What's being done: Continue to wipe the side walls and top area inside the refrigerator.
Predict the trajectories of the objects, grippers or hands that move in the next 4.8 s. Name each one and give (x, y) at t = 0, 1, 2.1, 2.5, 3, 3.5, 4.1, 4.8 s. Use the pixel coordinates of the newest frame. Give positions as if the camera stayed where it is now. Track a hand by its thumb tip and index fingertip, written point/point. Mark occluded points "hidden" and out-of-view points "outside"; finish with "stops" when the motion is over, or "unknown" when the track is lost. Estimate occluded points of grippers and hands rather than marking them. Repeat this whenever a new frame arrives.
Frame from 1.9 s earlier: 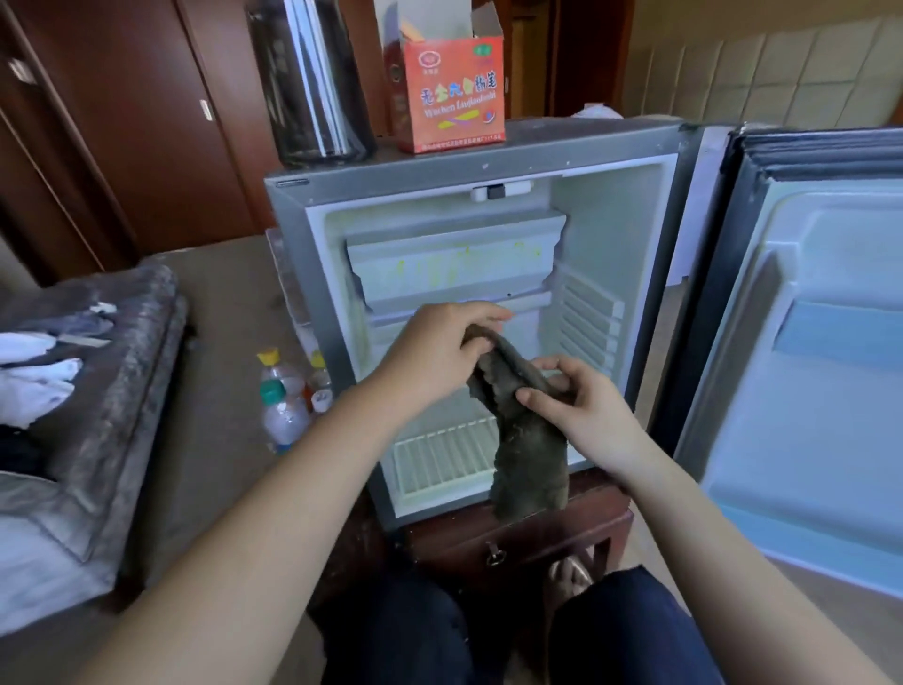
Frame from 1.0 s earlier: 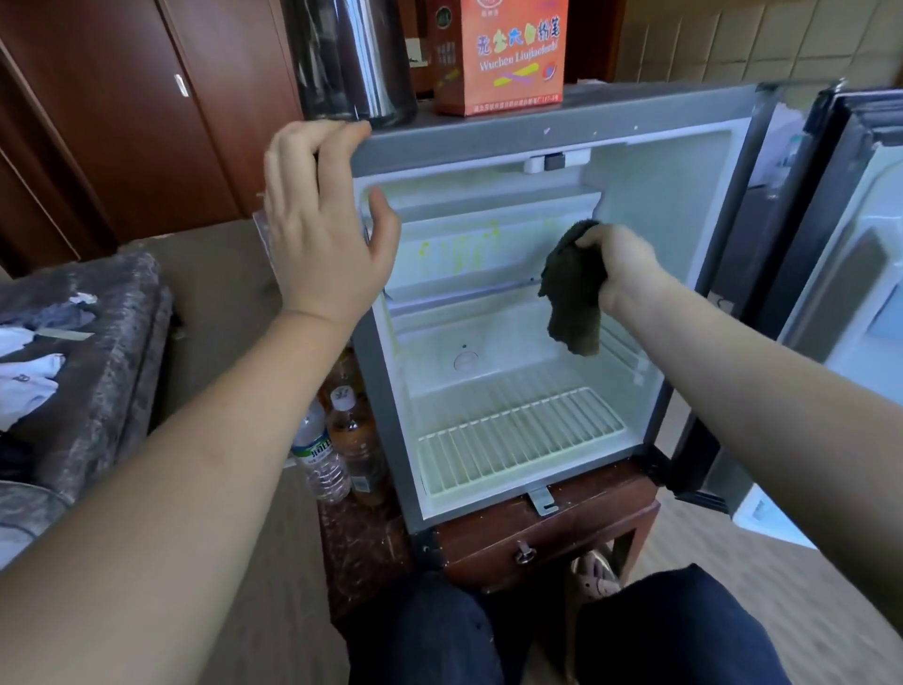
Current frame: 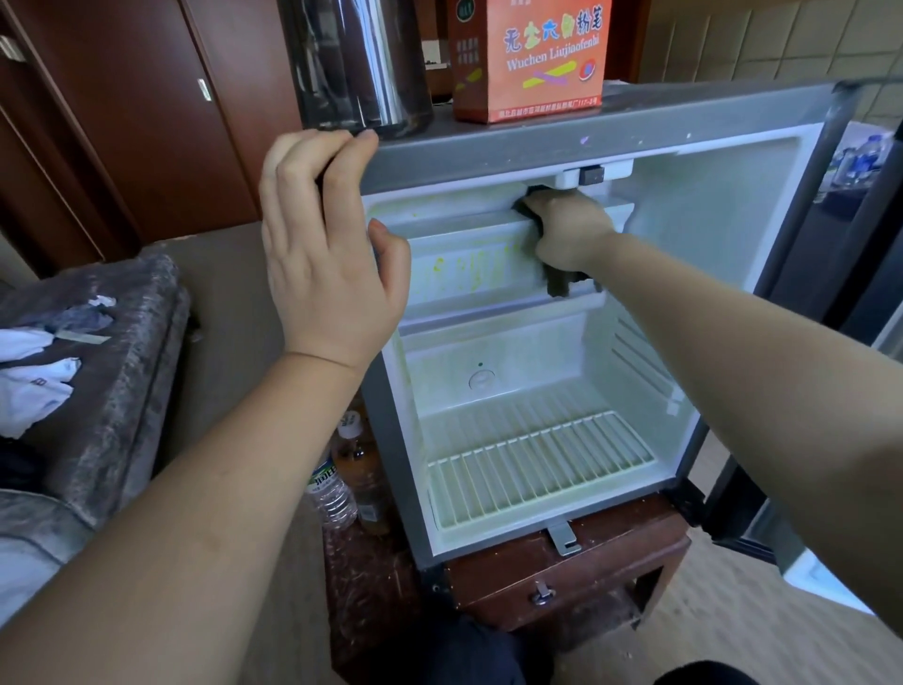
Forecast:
dark olive cleaning cloth: (547, 237) (482, 252) (424, 275) (499, 331) (513, 231) (437, 227) (542, 227) (443, 242)
right hand: (549, 234)/(529, 208) (465, 217)/(447, 208) (419, 252)/(388, 260) (521, 302)/(496, 297) (537, 197)/(546, 196) (413, 238)/(412, 215) (553, 206)/(551, 210) (444, 225)/(436, 217)

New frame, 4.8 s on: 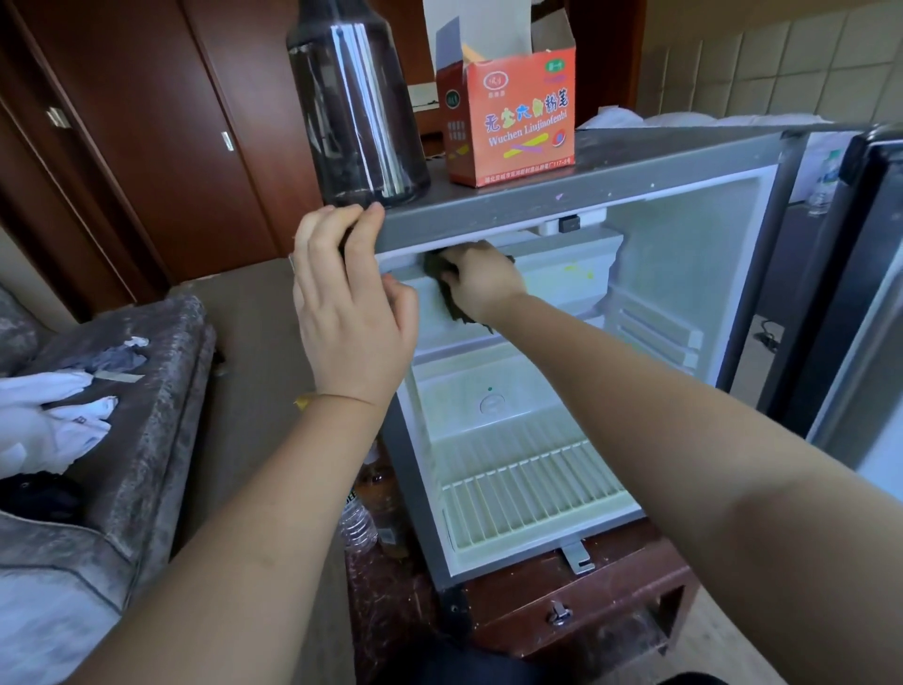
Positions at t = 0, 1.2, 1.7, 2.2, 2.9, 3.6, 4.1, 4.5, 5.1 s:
dark olive cleaning cloth: (447, 280) (568, 255) (535, 246) (503, 237) (476, 241) (392, 266) (497, 245) (387, 259) (490, 243)
right hand: (448, 265)/(441, 257) (572, 222)/(581, 226) unknown

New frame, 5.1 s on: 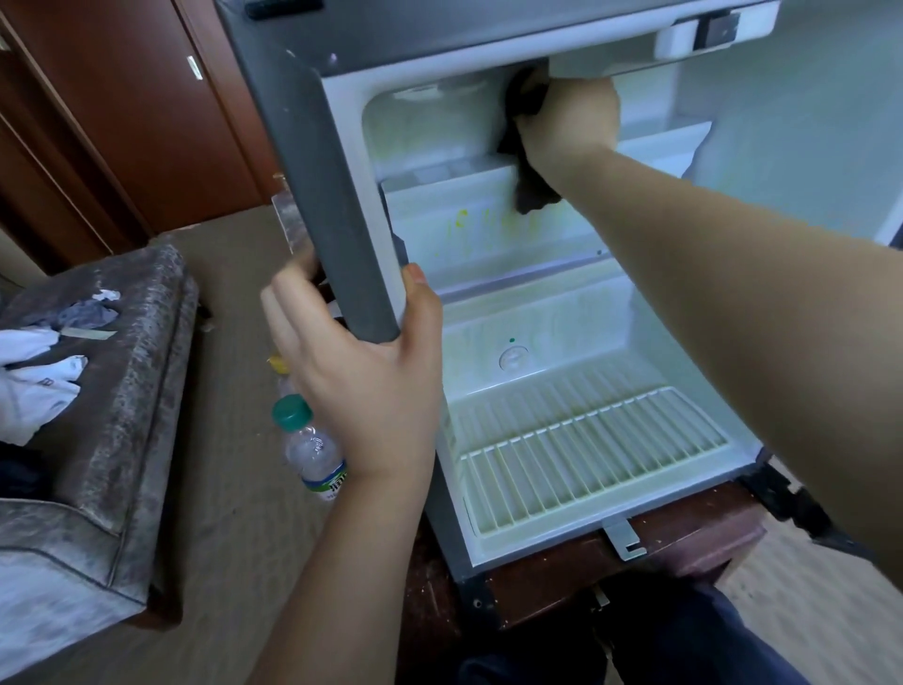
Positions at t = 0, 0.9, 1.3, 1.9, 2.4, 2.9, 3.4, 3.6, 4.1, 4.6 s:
dark olive cleaning cloth: (522, 138) (382, 153) (522, 133) (398, 131) (620, 102) (607, 131) (421, 178) (545, 145) (465, 160) (565, 143)
right hand: (538, 96)/(528, 105) (386, 166)/(372, 114) (531, 133)/(524, 89) (400, 172)/(387, 138) (582, 110)/(640, 62) (589, 121)/(613, 90) (412, 163)/(404, 158) (548, 132)/(537, 136) (459, 149)/(448, 145) (574, 126)/(569, 123)

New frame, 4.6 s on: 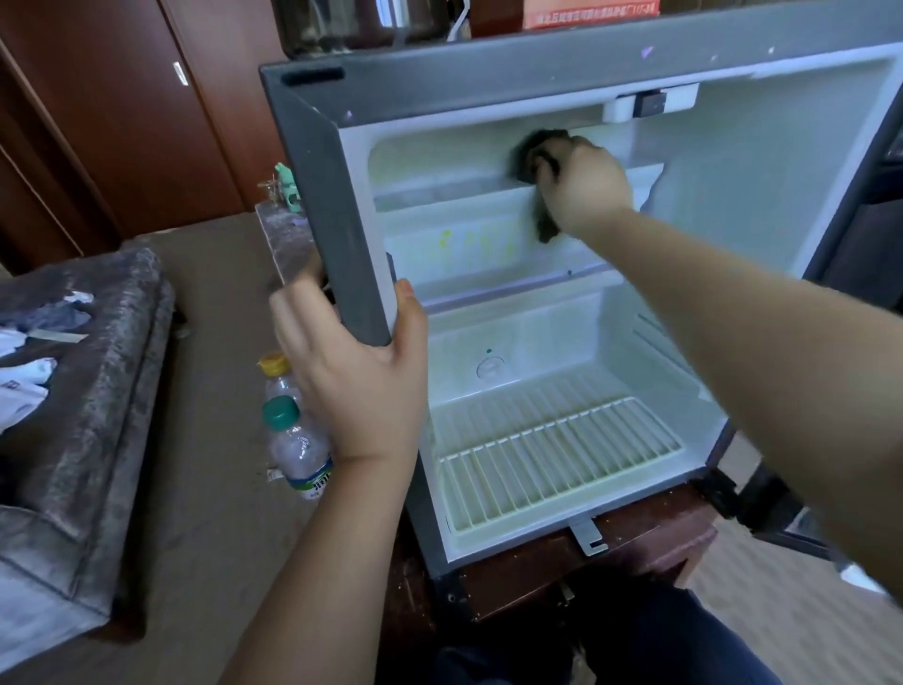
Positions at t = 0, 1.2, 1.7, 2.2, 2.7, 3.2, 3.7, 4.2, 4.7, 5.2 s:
dark olive cleaning cloth: (539, 175) (501, 200) (631, 181) (398, 214) (541, 196) (632, 191) (386, 205) (542, 198) (629, 386) (617, 228)
left hand: (396, 284)/(337, 278) (396, 286)/(339, 280) (394, 286)/(341, 282) (394, 286)/(337, 280) (393, 284)/(336, 282) (393, 283)/(332, 280) (395, 286)/(336, 276) (396, 288)/(335, 279) (416, 379)/(355, 341) (415, 359)/(357, 329)
right hand: (547, 162)/(543, 158) (512, 197)/(493, 171) (655, 170)/(639, 148) (412, 208)/(400, 191) (557, 197)/(541, 181) (650, 188)/(645, 156) (410, 221)/(399, 185) (561, 198)/(548, 176) (624, 373)/(602, 337) (622, 241)/(651, 187)

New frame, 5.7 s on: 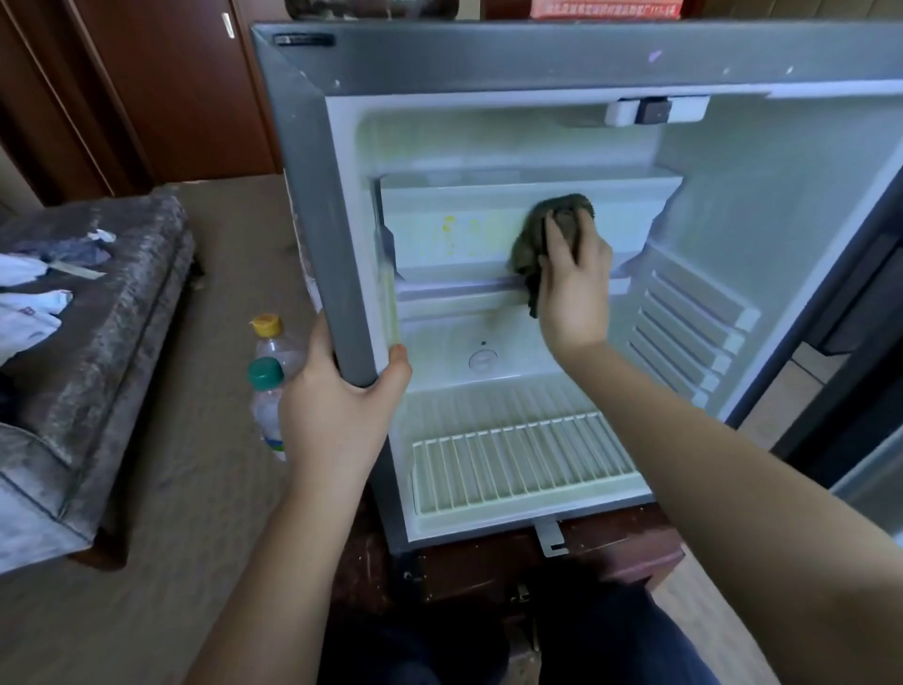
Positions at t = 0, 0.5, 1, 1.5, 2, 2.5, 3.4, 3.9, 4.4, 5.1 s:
dark olive cleaning cloth: (546, 243) (567, 251) (411, 255) (514, 264) (450, 270) (462, 257) (598, 273) (544, 281) (562, 293) (430, 304)
left hand: (393, 348)/(358, 320) (393, 348)/(347, 331) (399, 351)/(355, 305) (398, 346)/(339, 308) (397, 351)/(351, 312) (397, 359)/(350, 325) (411, 377)/(361, 348) (393, 370)/(355, 368) (393, 367)/(352, 358) (397, 370)/(350, 355)
right hand: (553, 257)/(554, 215) (597, 245)/(593, 217) (436, 245)/(412, 215) (535, 257)/(516, 235) (466, 259)/(447, 241) (489, 248)/(472, 218) (623, 283)/(639, 241) (552, 284)/(560, 274) (578, 283)/(590, 272) (455, 322)/(434, 297)

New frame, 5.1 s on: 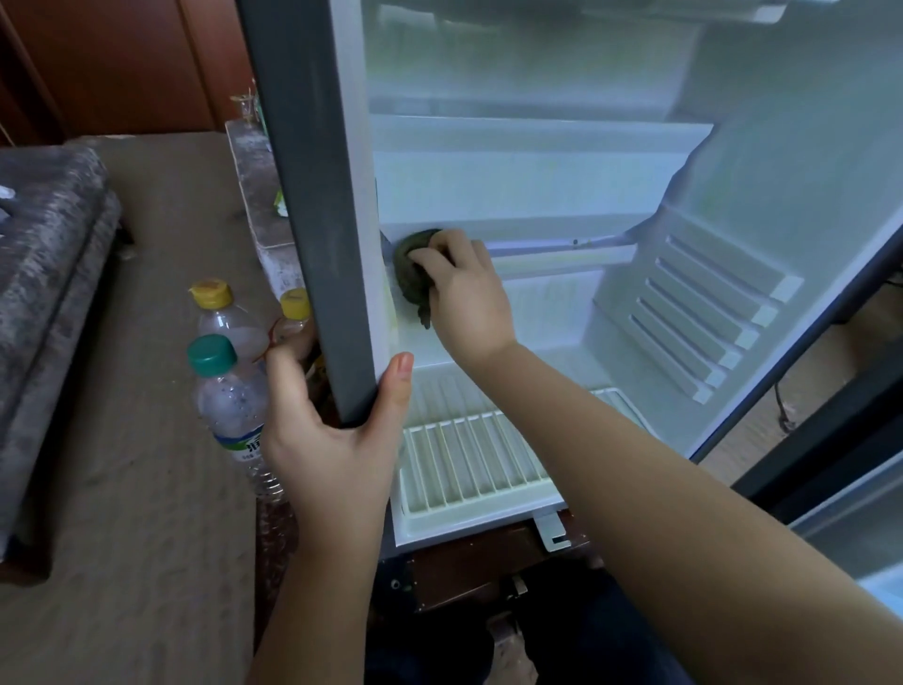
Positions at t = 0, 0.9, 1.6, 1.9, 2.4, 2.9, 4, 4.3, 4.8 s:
dark olive cleaning cloth: (416, 270) (577, 269) (402, 283) (441, 323) (561, 307) (403, 314) (394, 290) (487, 282) (481, 298)
left hand: (397, 348)/(328, 329) (396, 361)/(329, 326) (395, 363)/(332, 331) (397, 359)/(335, 335) (397, 357)/(335, 333) (397, 358)/(340, 337) (399, 365)/(343, 341) (397, 369)/(331, 333) (397, 366)/(329, 328)
right hand: (447, 291)/(421, 261) (599, 271)/(581, 253) (397, 310)/(389, 290) (445, 332)/(446, 312) (576, 289)/(581, 287) (404, 315)/(406, 307) (411, 277)/(394, 255) (508, 267)/(491, 246) (487, 266)/(476, 258)

